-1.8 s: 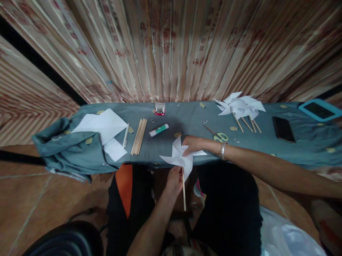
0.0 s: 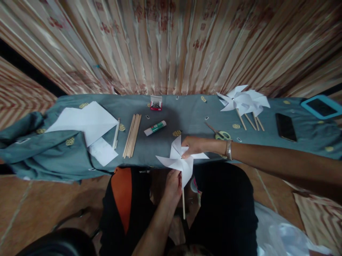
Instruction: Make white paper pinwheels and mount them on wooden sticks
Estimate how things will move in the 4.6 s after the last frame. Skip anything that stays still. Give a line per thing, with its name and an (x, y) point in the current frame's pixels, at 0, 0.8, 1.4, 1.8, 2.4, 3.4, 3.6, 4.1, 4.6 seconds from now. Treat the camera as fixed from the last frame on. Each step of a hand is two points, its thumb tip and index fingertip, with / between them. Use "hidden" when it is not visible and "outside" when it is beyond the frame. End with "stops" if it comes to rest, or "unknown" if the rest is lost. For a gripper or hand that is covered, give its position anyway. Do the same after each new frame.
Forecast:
left hand: (185, 164)/(183, 169) (185, 165)/(182, 171) (185, 177)/(185, 179) (183, 176)/(184, 178) (184, 177)/(183, 176) (189, 176)/(188, 173) (191, 175)/(189, 172) (184, 176)/(184, 176) (187, 176)/(187, 176)

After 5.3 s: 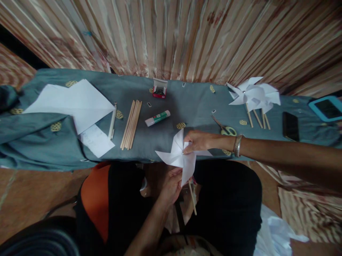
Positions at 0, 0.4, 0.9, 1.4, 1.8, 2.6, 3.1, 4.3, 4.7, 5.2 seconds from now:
white paper pinwheel on a wooden stick: (183, 153) (183, 152) (183, 154) (184, 152) (183, 133) (184, 105) (186, 98) (202, 108) (199, 104) (198, 104)
left hand: (191, 172)/(189, 172) (184, 172)/(183, 171) (186, 173)/(184, 170) (187, 173)/(185, 169) (193, 160)/(186, 152) (194, 131)/(187, 125) (193, 133)/(188, 127) (193, 139)/(189, 132) (191, 136)/(188, 130) (193, 139)/(191, 130)
right hand: (185, 153)/(192, 152) (185, 153)/(192, 152) (185, 153)/(193, 149) (189, 143)/(187, 137) (208, 149)/(206, 140) (183, 145)/(182, 152) (187, 138)/(184, 143) (227, 121)/(222, 123) (216, 125)/(210, 129) (206, 128)/(201, 133)

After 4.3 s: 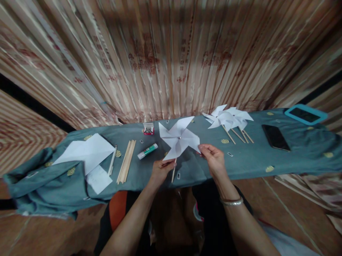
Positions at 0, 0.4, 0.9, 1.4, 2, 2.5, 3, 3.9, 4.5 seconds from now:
left hand: (178, 165)/(175, 160) (176, 163)/(174, 157) (178, 165)/(175, 157) (179, 165)/(178, 159) (182, 172)/(179, 161) (180, 167)/(175, 165) stops
right hand: (198, 146)/(198, 147) (188, 151)/(189, 154) (181, 154)/(183, 158) (178, 158)/(179, 162) (206, 142)/(204, 140) (198, 146)/(199, 145) (191, 149)/(190, 151) (178, 156)/(179, 161) (202, 141)/(201, 141)

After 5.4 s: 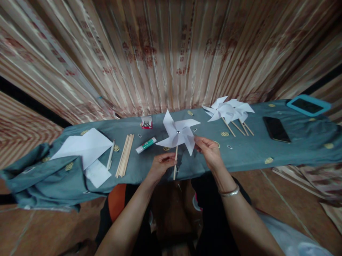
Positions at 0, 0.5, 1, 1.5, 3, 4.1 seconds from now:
right hand: (194, 138)/(192, 140) (189, 142)/(187, 145) (183, 144)/(181, 150) (201, 135)/(198, 139) (185, 145)/(185, 147) (176, 152)/(179, 155)

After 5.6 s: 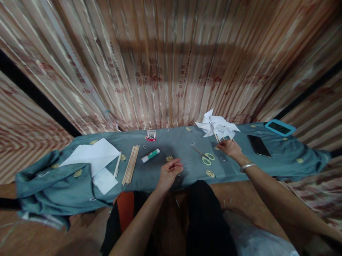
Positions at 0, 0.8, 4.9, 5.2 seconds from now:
right hand: (218, 146)/(219, 147) (217, 146)/(220, 146) (108, 169)/(110, 170) (112, 165)/(115, 168)

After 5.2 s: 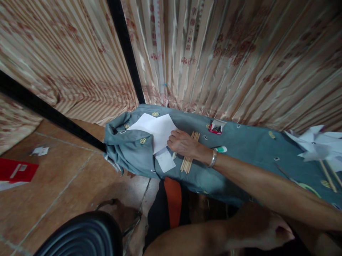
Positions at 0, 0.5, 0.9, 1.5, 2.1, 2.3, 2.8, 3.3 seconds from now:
square sheet of white paper: (164, 132) (196, 149) (240, 169) (260, 181) (254, 174) (253, 173) (248, 170) (247, 170)
left hand: (289, 238)/(289, 239) (285, 234)/(288, 221) (280, 245)/(279, 247) (255, 203)/(259, 191) (235, 179)/(238, 168) (236, 179)/(240, 167) (254, 207)/(260, 186) (254, 206)/(255, 184)
right hand: (172, 142)/(172, 145) (212, 161)/(212, 165) (269, 195)/(259, 187) (285, 208)/(278, 204) (276, 184)/(271, 184) (273, 181)/(269, 182) (270, 178)/(265, 181) (267, 178)/(265, 180)

